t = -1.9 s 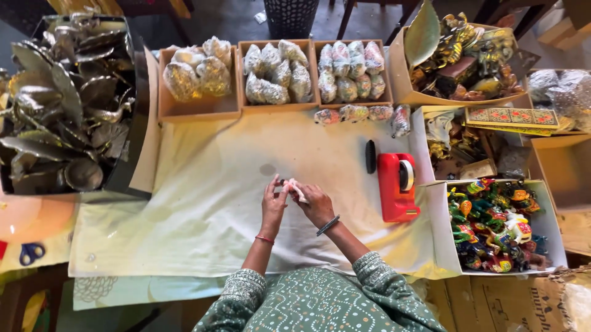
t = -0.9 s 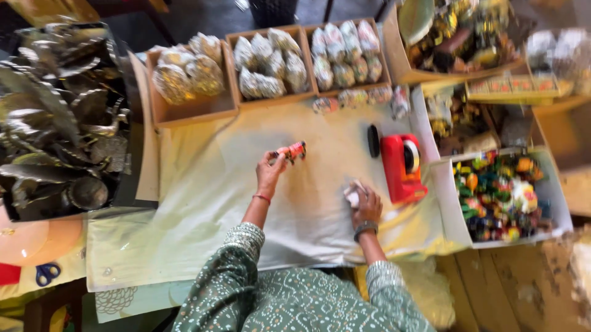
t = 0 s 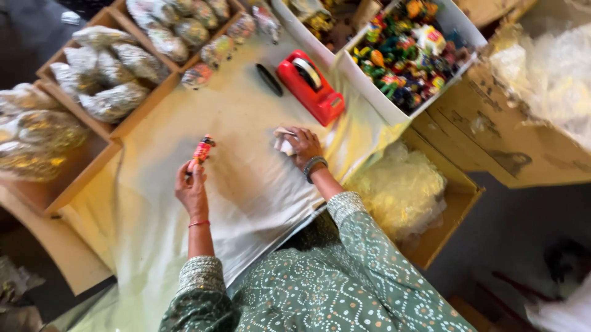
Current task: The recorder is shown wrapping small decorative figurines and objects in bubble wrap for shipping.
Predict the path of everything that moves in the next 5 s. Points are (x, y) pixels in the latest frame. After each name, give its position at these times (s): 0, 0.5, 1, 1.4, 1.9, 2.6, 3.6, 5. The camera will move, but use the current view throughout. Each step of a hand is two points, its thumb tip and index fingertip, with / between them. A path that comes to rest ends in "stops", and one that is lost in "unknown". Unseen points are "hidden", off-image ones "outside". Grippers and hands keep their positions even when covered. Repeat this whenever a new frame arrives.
black and red painted animal figurine: (201, 151) (210, 150) (210, 152) (203, 147) (185, 139) stops
small pale pink cloth: (285, 142) (287, 142) (288, 143) (292, 144) (291, 145) (302, 152) stops
left hand: (197, 166)/(193, 162) (198, 164)/(193, 158) (199, 164)/(194, 157) (194, 157)/(191, 149) (192, 166)/(172, 160) (278, 204)/(266, 189) (278, 209)/(267, 192) (354, 218)/(342, 179)
right hand: (292, 150)/(285, 136) (294, 148)/(286, 135) (295, 152)/(287, 137) (298, 154)/(292, 139) (298, 154)/(291, 139) (388, 197)/(392, 193) (364, 223)/(370, 225) (355, 193)/(346, 191)

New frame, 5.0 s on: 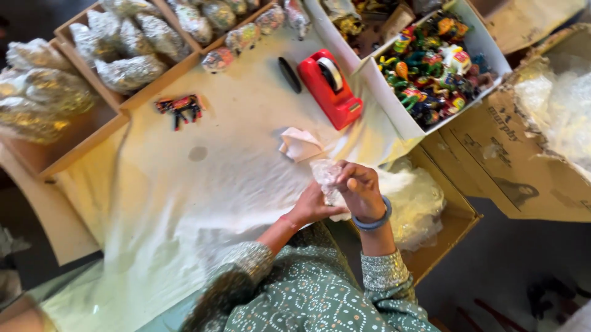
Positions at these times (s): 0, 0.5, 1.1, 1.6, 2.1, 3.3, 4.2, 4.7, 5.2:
clear bubble wrap sheet: (329, 181) (268, 164) (258, 161) (256, 162) (248, 173) (395, 214) (427, 203) hidden hidden
crumpled clear bubble wrap piece: hidden (356, 206) (327, 189) (406, 188) hidden hidden hidden hidden hidden
clear bubble wrap sheet: hidden hidden hidden hidden hidden hidden hidden (376, 156) (234, 155)
left hand: (345, 210)/(339, 170) (285, 171)/(289, 165) (213, 158)/(218, 157) (227, 171)/(230, 164) (228, 173)/(230, 167) (265, 168)/(263, 164) (287, 171)/(278, 159) (248, 175)/(241, 168) (251, 161)/(252, 148)
right hand: (354, 182)/(345, 179) (299, 207)/(320, 165) (347, 184)/(333, 173) (419, 182)/(428, 182) (268, 173)/(266, 152) (402, 210)/(405, 203) (352, 179)/(357, 176) (395, 151)/(394, 149) (269, 148)/(260, 137)

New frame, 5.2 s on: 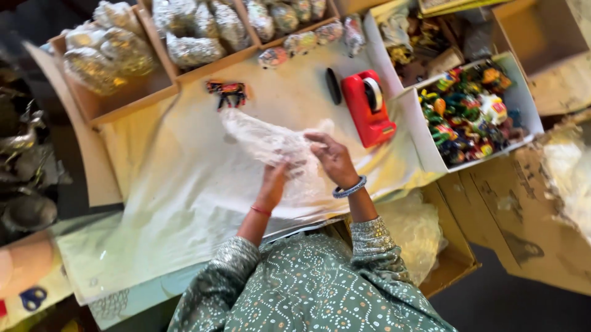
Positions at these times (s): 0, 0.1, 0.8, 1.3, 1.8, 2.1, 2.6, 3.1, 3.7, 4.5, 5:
clear bubble wrap sheet: (275, 148) (275, 151) (289, 146) (286, 140) (280, 153) (282, 151) (273, 159) (293, 144) (285, 146) (272, 156) (266, 156)
left hand: (287, 159)/(290, 148) (277, 157)/(279, 140) (255, 151)/(259, 147) (247, 146)/(253, 153) (258, 160)/(261, 169) (252, 167)/(252, 173) (236, 164)/(238, 162) (245, 164)/(238, 158) (249, 162)/(253, 163) (243, 176)/(247, 182) (230, 175)/(229, 170)
right hand: (311, 150)/(304, 139) (321, 144)/(319, 133) (324, 129)/(324, 118) (323, 118)/(326, 107) (291, 122)/(295, 102) (311, 110)/(315, 112) (298, 128)/(306, 105) (325, 124)/(329, 118) (324, 123)/(330, 120) (286, 129)/(286, 105) (289, 121)/(292, 105)

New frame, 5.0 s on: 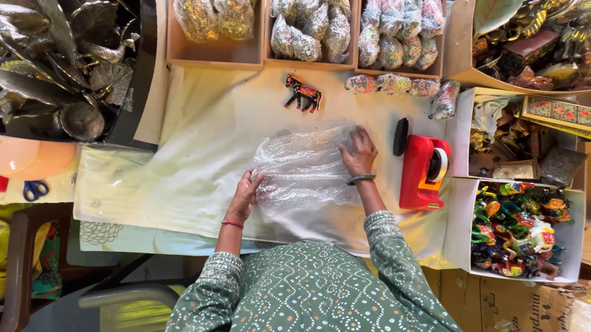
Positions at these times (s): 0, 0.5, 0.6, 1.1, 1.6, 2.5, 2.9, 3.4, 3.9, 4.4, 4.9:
clear bubble wrap sheet: (303, 170) (309, 174) (311, 172) (317, 178) (319, 182) (310, 193) (311, 196) (306, 211) (308, 217) (327, 220) (320, 209)
left hand: (262, 174)/(261, 166) (257, 169)/(251, 162) (259, 165)/(249, 151) (312, 162)/(310, 138) (313, 165)/(308, 141) (304, 165)/(301, 163) (306, 164)/(301, 167) (288, 159)/(286, 163) (275, 152)/(276, 151) (273, 145)/(272, 148) (250, 136)/(248, 138)
right hand: (340, 145)/(350, 131) (324, 184)/(336, 158) (324, 183)/(336, 157) (329, 186)/(336, 163) (355, 178)/(362, 164) (309, 171)/(312, 163) (309, 174)/(314, 178) (323, 203)/(327, 204) (364, 253)/(376, 257) (427, 308)/(435, 315) (463, 327)/outside

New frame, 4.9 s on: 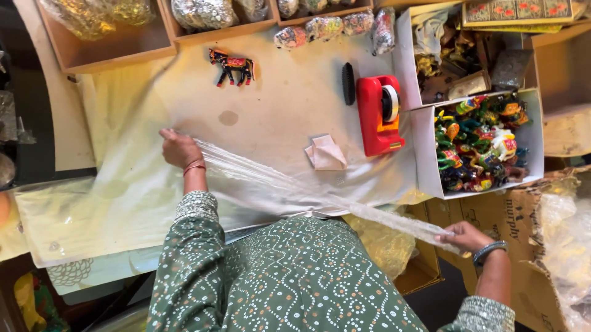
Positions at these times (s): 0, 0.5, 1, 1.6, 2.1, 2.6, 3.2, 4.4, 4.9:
clear bubble wrap sheet: (272, 180) (206, 141) (230, 135) (232, 135) (232, 135) (232, 134) (230, 127) (227, 130) (248, 116)
small clear bubble wrap scrap: hidden (440, 213) (402, 126) (385, 133) (407, 140) (407, 164) (405, 139) (383, 141) (383, 141)
left hand: (172, 130)/(171, 133) (127, 141)/(133, 143) (167, 139)/(169, 138) (168, 139)/(171, 139) (169, 139)/(172, 139) (170, 141)/(172, 142) (171, 142)/(173, 142) (164, 144)/(167, 144) (217, 129)/(206, 117)
right hand: (435, 238)/(440, 243) (469, 199)/(464, 197) (435, 119)/(441, 119) (379, 151)/(399, 124) (421, 142)/(420, 126) (430, 162)/(424, 157) (413, 146)/(415, 140) (269, 104)/(274, 103) (298, 113)/(300, 111)

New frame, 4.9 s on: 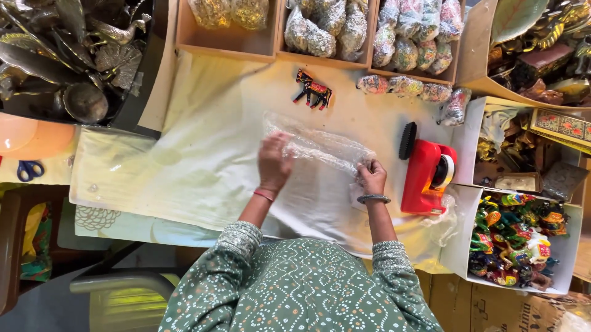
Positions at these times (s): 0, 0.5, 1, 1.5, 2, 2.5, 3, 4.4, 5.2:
black and red painted animal figurine: (314, 89) (314, 89) (314, 89) (314, 89) (314, 89) (314, 89) (314, 89) (307, 161) (317, 163)
clear bubble wrap sheet: (319, 148) (313, 142) (305, 141) (321, 148) (320, 147) (318, 147) (320, 147) (323, 148) (315, 130)
left hand: (292, 148)/(289, 134) (310, 172)/(308, 156) (306, 179)/(306, 164) (297, 179)/(299, 164) (283, 132)/(263, 120) (265, 123)/(263, 123) (311, 161)/(304, 135) (308, 170)/(299, 146) (314, 169)/(313, 156)
right hand: (359, 162)/(362, 161) (333, 146)/(337, 133) (327, 130)/(333, 132) (306, 156)/(304, 139) (305, 157)/(304, 139) (305, 157)/(304, 138) (319, 150)/(321, 142) (312, 168)/(316, 156) (340, 139)/(340, 135)

